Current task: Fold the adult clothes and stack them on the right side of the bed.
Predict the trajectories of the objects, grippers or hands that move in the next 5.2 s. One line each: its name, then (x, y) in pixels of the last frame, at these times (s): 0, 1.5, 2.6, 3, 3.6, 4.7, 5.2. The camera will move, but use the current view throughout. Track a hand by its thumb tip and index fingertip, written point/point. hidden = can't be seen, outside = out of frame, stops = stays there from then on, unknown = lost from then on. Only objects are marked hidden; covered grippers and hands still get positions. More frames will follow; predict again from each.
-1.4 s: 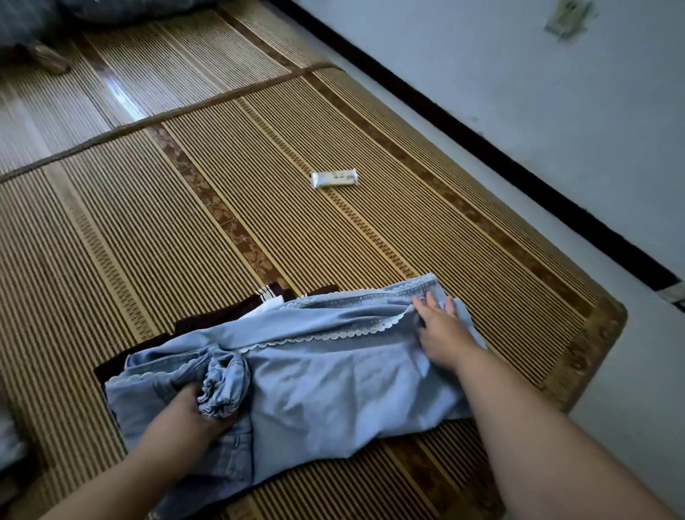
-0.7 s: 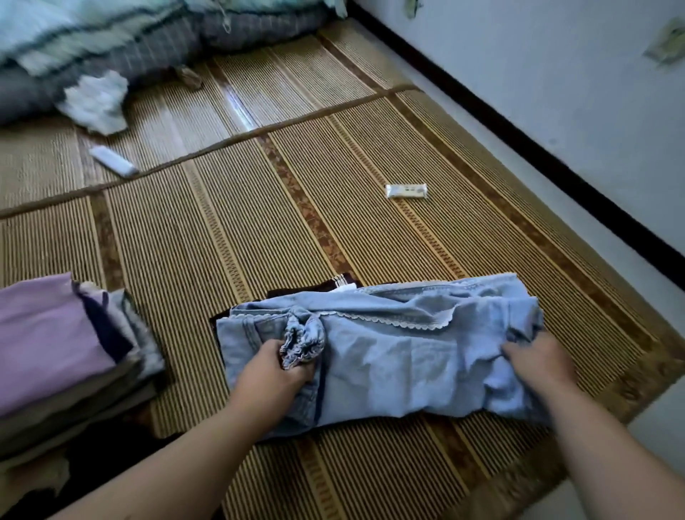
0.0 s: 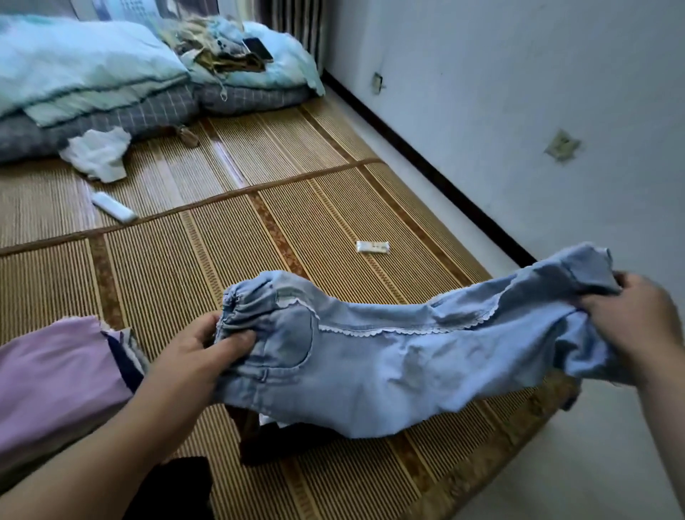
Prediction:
light blue lace-trimmed jeans: (412, 359) (307, 383) (303, 385) (326, 379) (314, 342) (289, 367) (255, 384)
left hand: (260, 341)/(259, 319) (208, 390)/(214, 378) (208, 389)/(210, 378) (219, 386)/(220, 367) (283, 380)/(294, 383) (261, 382)/(260, 368) (234, 416)/(200, 368)
right hand: (574, 299)/(581, 293) (388, 346)/(393, 370) (391, 377)/(414, 380) (425, 367)/(424, 358) (297, 354)/(310, 358) (342, 336)/(354, 322) (282, 372)/(299, 332)

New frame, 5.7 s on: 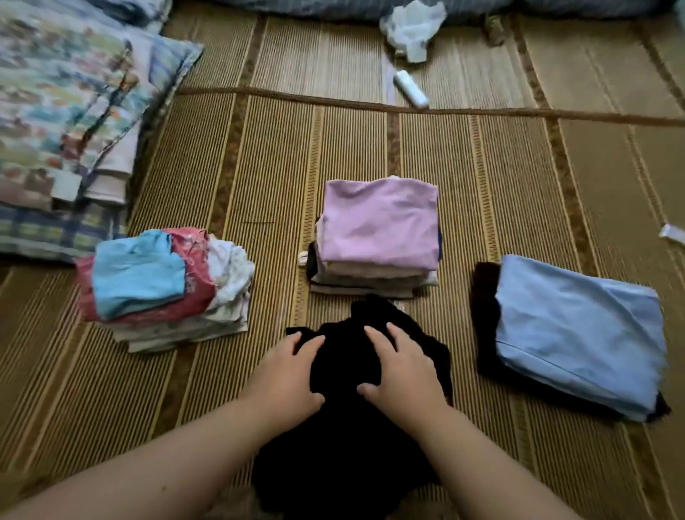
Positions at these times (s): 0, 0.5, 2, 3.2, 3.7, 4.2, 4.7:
black short-sleeved drawstring top: (348, 413) (363, 416) hidden outside hidden hidden outside
left hand: (327, 392)/(324, 328) (322, 395)/(319, 396) unknown
right hand: (355, 381)/(368, 320) (375, 349)/(372, 349) unknown

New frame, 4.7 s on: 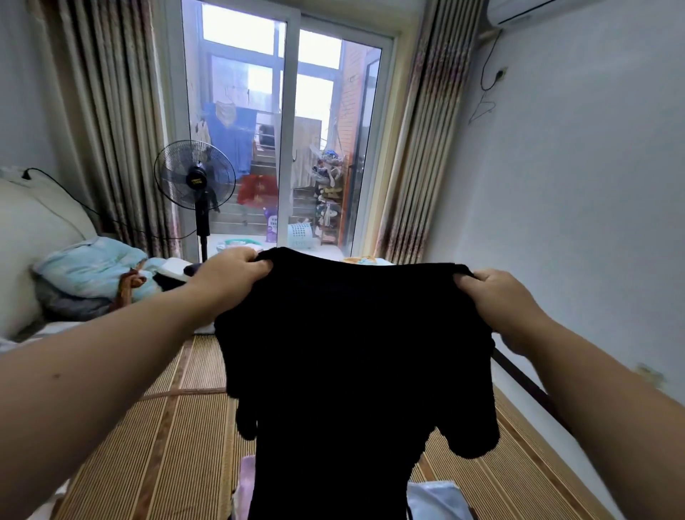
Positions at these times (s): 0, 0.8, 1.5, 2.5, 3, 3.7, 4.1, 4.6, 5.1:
black short-sleeved drawstring top: (348, 381) (383, 407) (383, 391) (645, 382) outside outside outside outside outside
left hand: (272, 262)/(268, 277) (394, 325)/(403, 266) (381, 283)/(389, 286) (618, 328)/(632, 324) outside outside outside outside outside
right hand: (450, 273)/(452, 296) (401, 308)/(388, 300) (460, 372)/(449, 366) outside outside outside outside outside outside

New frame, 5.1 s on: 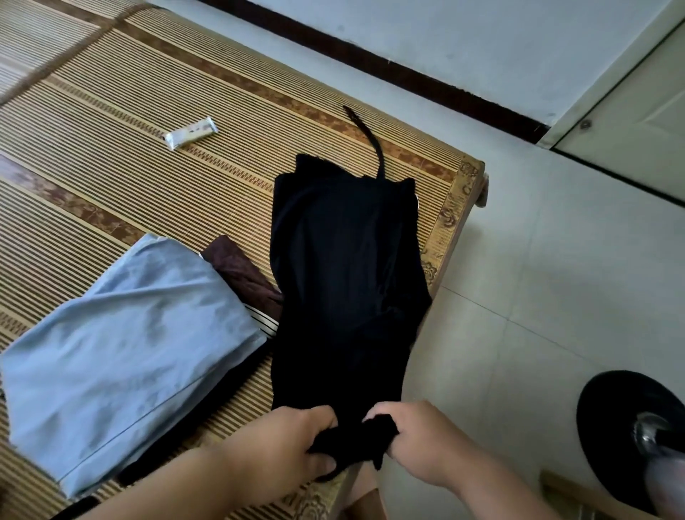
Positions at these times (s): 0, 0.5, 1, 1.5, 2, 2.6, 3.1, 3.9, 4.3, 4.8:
black short-sleeved drawstring top: (342, 306) (354, 282) (350, 281) (361, 255) (342, 269) (351, 232) outside (28, 394) (26, 381) (26, 381)
left hand: (338, 460)/(343, 447) (352, 293)/(356, 238) (308, 359)/(337, 325) (308, 212)/(315, 196) (312, 262)/(284, 256) (300, 270)/(304, 248) outside outside outside outside
right hand: (382, 437)/(354, 430) (389, 300)/(407, 261) (396, 361)/(376, 328) (409, 208)/(405, 189) (367, 256)/(382, 251) (410, 251)/(416, 215) (60, 359)/(53, 298) (73, 371)/(66, 297) outside outside

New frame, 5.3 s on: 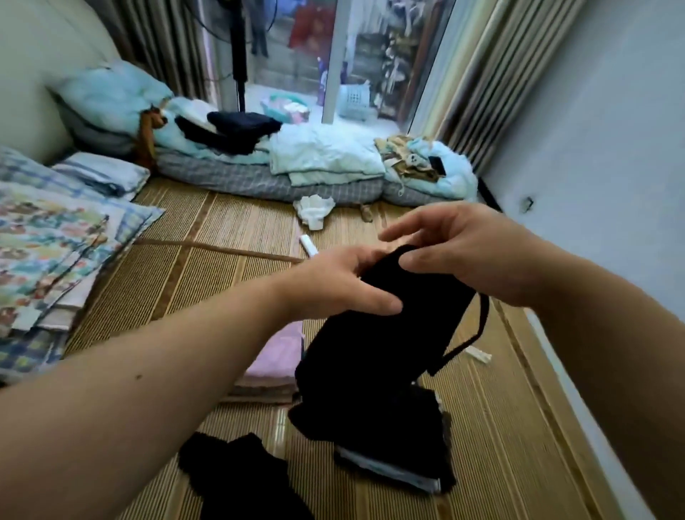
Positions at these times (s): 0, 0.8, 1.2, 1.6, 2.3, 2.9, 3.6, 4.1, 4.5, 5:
black camisole: (380, 338) (484, 254) (464, 259) (501, 280) (442, 294) (624, 397) outside outside (526, 518) outside
left hand: (393, 310)/(409, 289) (388, 181)/(388, 181) (336, 193)/(330, 189) (312, 115)/(338, 127) (388, 81)/(419, 78) (628, 197)/(657, 191) (653, 350)/(659, 353) (498, 451)/(491, 461) (544, 452)/(551, 455) (480, 472)/(464, 445)
right hand: (400, 264)/(379, 245) outside outside outside outside outside outside outside outside outside

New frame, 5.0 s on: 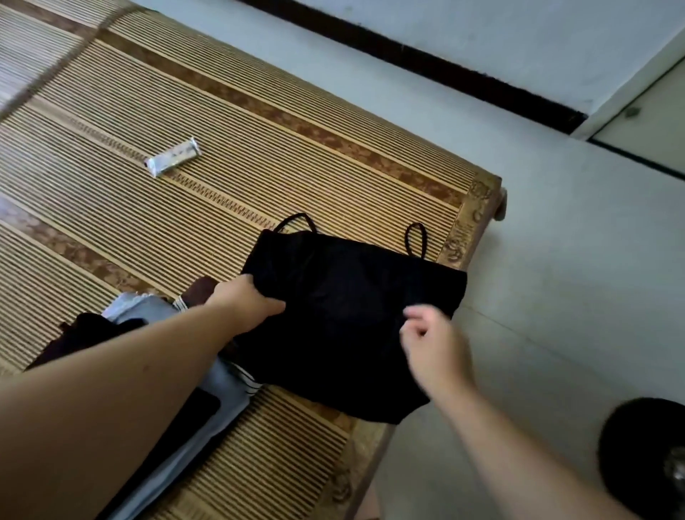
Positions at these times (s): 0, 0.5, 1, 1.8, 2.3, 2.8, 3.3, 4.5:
black camisole: (348, 322) (360, 269) (374, 262) (406, 264) (406, 259) (397, 280) (372, 265) outside
left hand: (285, 303)/(255, 291) (287, 289)/(260, 259) (283, 265)/(291, 239) (365, 214)/(359, 195) (408, 290)/(398, 244) (365, 327)/(389, 307) (321, 264)/(298, 259) outside
right hand: (404, 323)/(402, 308) (388, 286)/(394, 252) (309, 333)/(311, 289) (445, 286)/(477, 296) (447, 280)/(482, 277) (443, 312)/(450, 318) (421, 248)/(437, 233) outside

